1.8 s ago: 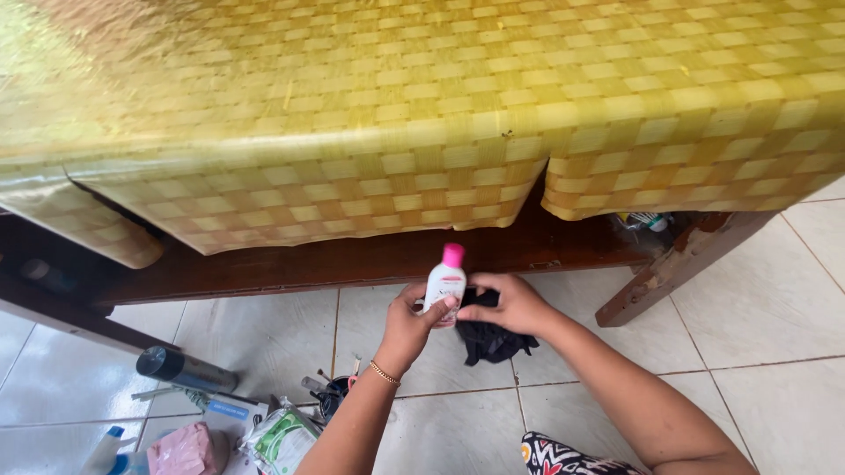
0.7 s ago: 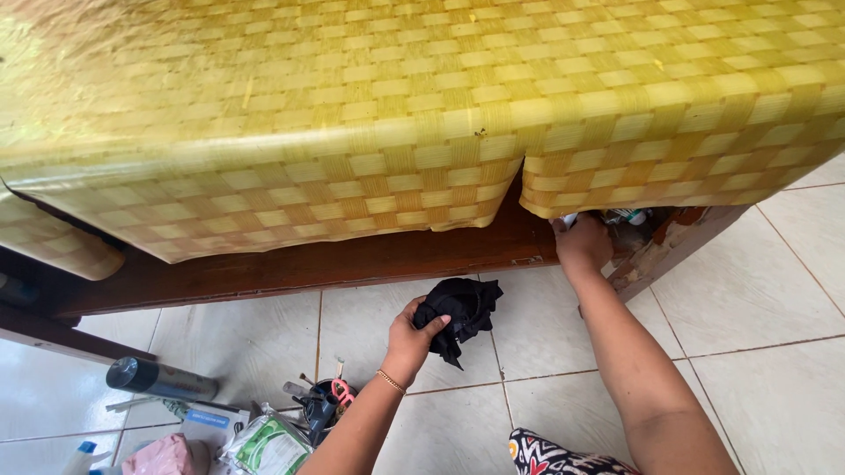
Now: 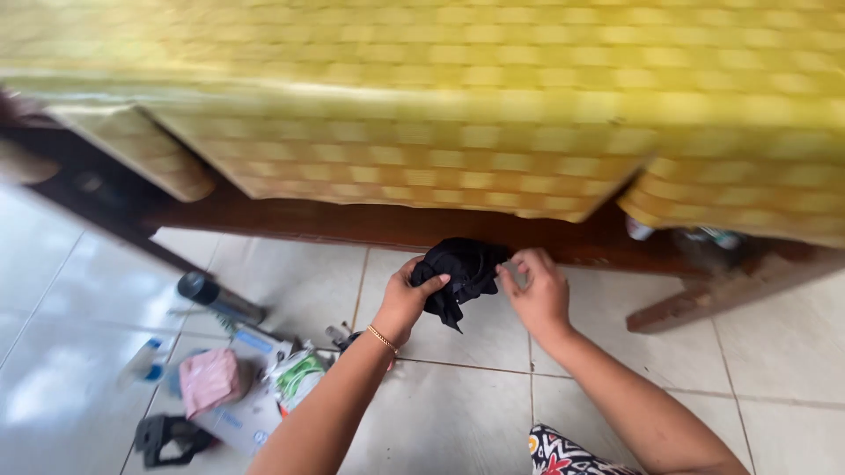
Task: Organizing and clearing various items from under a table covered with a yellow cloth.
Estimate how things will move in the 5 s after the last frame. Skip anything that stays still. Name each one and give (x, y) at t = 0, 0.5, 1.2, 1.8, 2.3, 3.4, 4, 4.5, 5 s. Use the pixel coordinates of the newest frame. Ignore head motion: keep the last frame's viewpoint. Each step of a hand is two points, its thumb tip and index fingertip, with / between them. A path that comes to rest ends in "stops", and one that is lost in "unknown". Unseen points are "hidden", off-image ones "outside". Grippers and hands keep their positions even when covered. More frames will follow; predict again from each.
black cloth: (458, 274) (295, 289) (286, 321) (336, 282) (406, 267) (360, 281) (270, 317) (266, 329) (289, 318)
purple can holding pink scissors and tools: (351, 343) (351, 343) (365, 356) (427, 293) (567, 236) (562, 220) stops
green and silver foil packet: (300, 376) (300, 376) (300, 376) (300, 376) (300, 376) (300, 376) (300, 376) (324, 385) (347, 357)
left hand: (445, 278)/(439, 261) (281, 307)/(271, 286) (278, 341)/(268, 323) (324, 299)/(320, 283) (396, 280)/(389, 261) (350, 294)/(342, 278) (262, 336)/(254, 322) (260, 346)/(254, 332) (281, 335)/(276, 320)
right hand: (499, 268)/(516, 263) (389, 339)/(369, 306) (377, 380)/(364, 338) (431, 329)/(445, 266) (559, 231)/(601, 206) (467, 255)/(483, 232) (345, 360)/(350, 326) (339, 374)/(355, 345) (356, 349)/(367, 326)

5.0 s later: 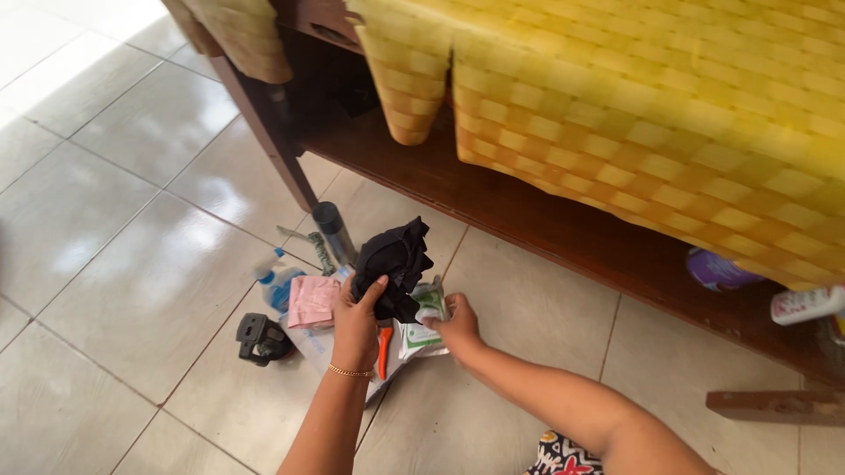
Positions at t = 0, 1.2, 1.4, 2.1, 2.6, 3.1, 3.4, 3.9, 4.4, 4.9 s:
black cloth: (393, 267) (461, 249) (408, 248) (272, 292) (253, 355) (326, 382) (337, 373) (338, 372) (306, 326) (366, 272)
green and silver foil packet: (424, 323) (632, 244) stops
grey and blue cardboard box: (323, 346) (323, 346) (323, 346) (354, 327) (355, 329) (349, 330) (357, 328) (359, 326) (349, 284) (426, 242)
orange-handled pruning shears: (384, 347) (384, 347) (384, 347) (384, 347) (384, 347) (370, 334) (373, 333) (383, 334) (373, 304) (458, 264)
pink packet on a roll: (313, 300) (313, 300) (313, 300) (313, 300) (313, 300) (309, 295) (313, 291) (316, 282) (300, 221) (401, 155)
left hand: (384, 279)/(380, 264) (450, 256)/(443, 241) (398, 258)/(392, 243) (259, 305)/(257, 294) (229, 351)/(232, 347) (308, 372)/(317, 373) (320, 364)/(326, 367) (321, 362)/(325, 365) (285, 311)/(291, 312) (349, 252)/(354, 254)
right hand: (425, 322)/(441, 304) (530, 256)/(537, 234) (453, 291)/(452, 269) (400, 326)/(409, 313) (383, 324)/(401, 294) (382, 321)/(400, 305) (384, 323)/(402, 306) (395, 322)/(407, 304) (390, 282)/(404, 271) (472, 247)/(485, 234)

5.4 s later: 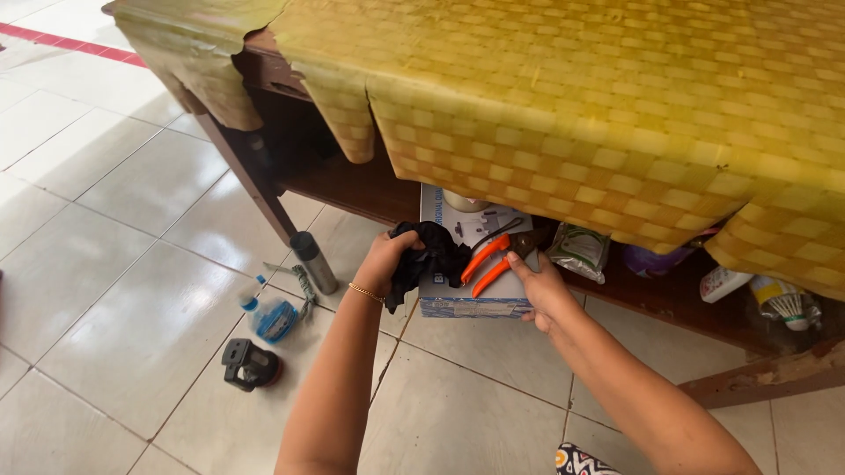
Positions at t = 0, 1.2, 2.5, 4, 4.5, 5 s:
black cloth: (428, 257) (434, 268) (342, 330) (278, 298) (273, 287) (264, 297)
grey and blue cardboard box: (475, 257) (496, 249) (523, 241) stops
orange-handled pruning shears: (496, 259) (506, 227) (527, 225) stops
steel flask with black cap: (314, 263) (314, 263) (314, 263) (293, 208) (283, 173) (286, 169)
left hand: (417, 240)/(419, 243) (424, 255)/(431, 255) (330, 322)/(335, 323) (263, 293)/(267, 294) (258, 285)/(259, 286) (248, 294)/(250, 294)
right hand: (510, 250)/(524, 251) (545, 248)/(550, 236) (375, 308)/(377, 281) (294, 224)/(315, 211) (285, 151)/(310, 139) (292, 154)/(311, 122)

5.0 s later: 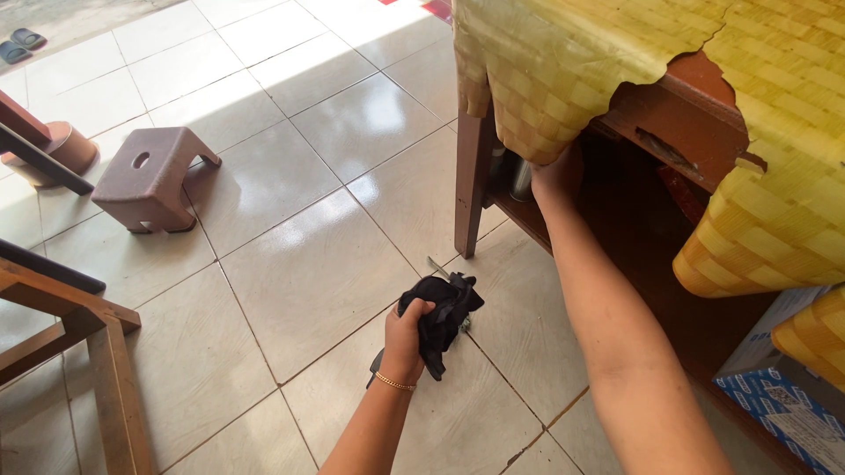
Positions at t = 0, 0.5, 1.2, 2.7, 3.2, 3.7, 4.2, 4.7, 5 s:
black cloth: (441, 314) (404, 320) (383, 348) (444, 330) (434, 347) (376, 357) (347, 390) (374, 388) (416, 356)
steel flask with black cap: (523, 178) (549, 192) stops
blue spray bottle: (432, 337) (432, 337) (436, 326) (576, 183) (581, 209) stops
bundle of green rope: (440, 270) (440, 270) (440, 270) (440, 270) (440, 270) (471, 319) (536, 414) stops
black flashlight with red rim: (375, 365) (375, 365) (375, 365) (375, 365) (375, 365) (375, 365) (375, 365) (422, 383) (499, 320)
left hand: (427, 303)/(428, 303) (387, 312)/(389, 306) (365, 343)/(368, 335) (427, 321)/(431, 321) (419, 337)/(424, 333) (357, 347)/(362, 340) (329, 380)/(336, 373) (356, 377)/(360, 374) (399, 341)/(411, 336)
right hand: (525, 153)/(567, 124) (482, 236)/(509, 202) (423, 334)/(450, 302) (562, 170)/(586, 155) (481, 311)/(475, 291) (483, 356)/(481, 356) (432, 382)/(423, 355) (423, 382)/(433, 354) (490, 317)/(513, 292)

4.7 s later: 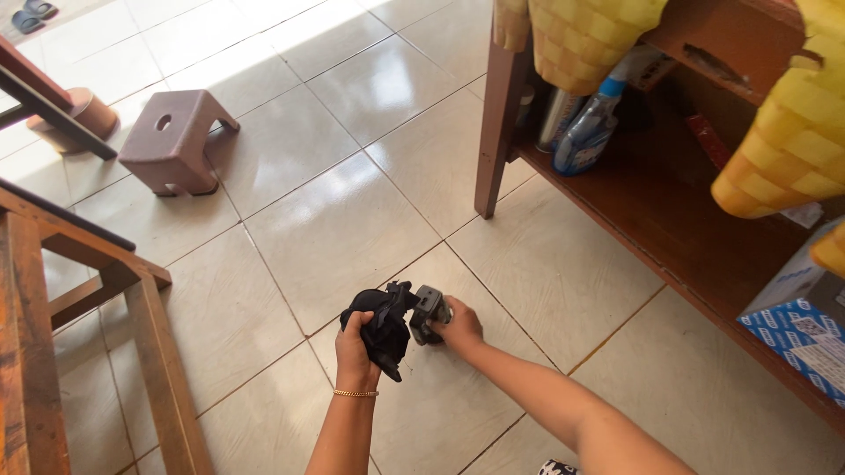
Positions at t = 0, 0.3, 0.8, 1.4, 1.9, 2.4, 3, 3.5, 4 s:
black cloth: (383, 323) (424, 288) (475, 270) (449, 288) (444, 318) (499, 284) (500, 298) (488, 246) (462, 260)
black flashlight with red rim: (429, 314) (501, 247) (608, 157) (510, 255) (478, 303) (476, 313) (478, 327) (461, 309) (453, 317)
left hand: (366, 313)/(370, 311) (408, 274)/(419, 270) (461, 254)/(467, 250) (444, 280)/(441, 276) (441, 312)/(435, 310) (449, 291)/(464, 288) (465, 315)/(469, 312) (454, 311)/(465, 305) (432, 299)/(464, 307)
right hand: (429, 324)/(439, 300) (494, 258)/(516, 235) (595, 165)/(615, 156) (506, 264)/(523, 242) (483, 317)/(488, 290) (499, 282)/(505, 248) (494, 294)/(509, 280) (479, 257)/(497, 232) (456, 260)/(476, 242)

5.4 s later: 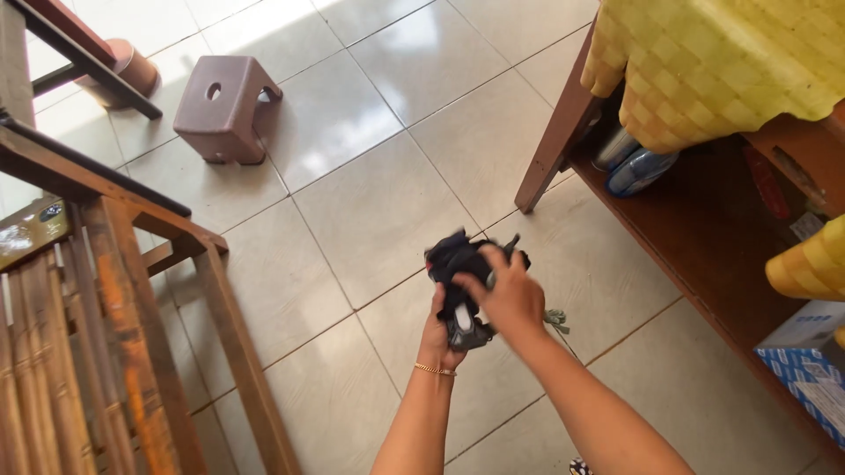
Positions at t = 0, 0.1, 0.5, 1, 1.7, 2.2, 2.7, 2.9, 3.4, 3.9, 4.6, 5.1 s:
black cloth: (465, 267) (463, 268) (525, 276) (580, 264) (713, 248) (750, 396) (756, 402) (742, 389) (597, 351) (587, 322) (576, 332) (547, 262)
bundle of green rope: (556, 322) (556, 322) (556, 322) (556, 322) (556, 322) (556, 322) (556, 322) (556, 322) (768, 308) (806, 297) outside hidden
black flashlight with red rim: (465, 319) (464, 319) (478, 335) (526, 358) (577, 347) (611, 347) (691, 375) (632, 370) (528, 324) (534, 300) (588, 256) (690, 219)
left hand: (437, 286)/(460, 285) (432, 294)/(462, 295) (454, 316)/(488, 327) (502, 298)/(550, 327) (554, 308)/(620, 335) (592, 328)/(653, 336) (675, 345)/(745, 345) (621, 342)/(687, 340) (520, 304)/(564, 318) (529, 279)/(562, 300) (562, 246)/(593, 283) (510, 219)/(533, 244)
right hand: (451, 289)/(479, 256) (464, 269)/(493, 246) (510, 290)/(550, 260) (576, 286)/(633, 239) (733, 246)/(737, 229) (755, 444)/(787, 390) (760, 466)/(787, 401) outside/(791, 373) (680, 366)/(665, 366) (721, 328)/(709, 303) (601, 289)/(642, 264) (690, 209)/(738, 221)

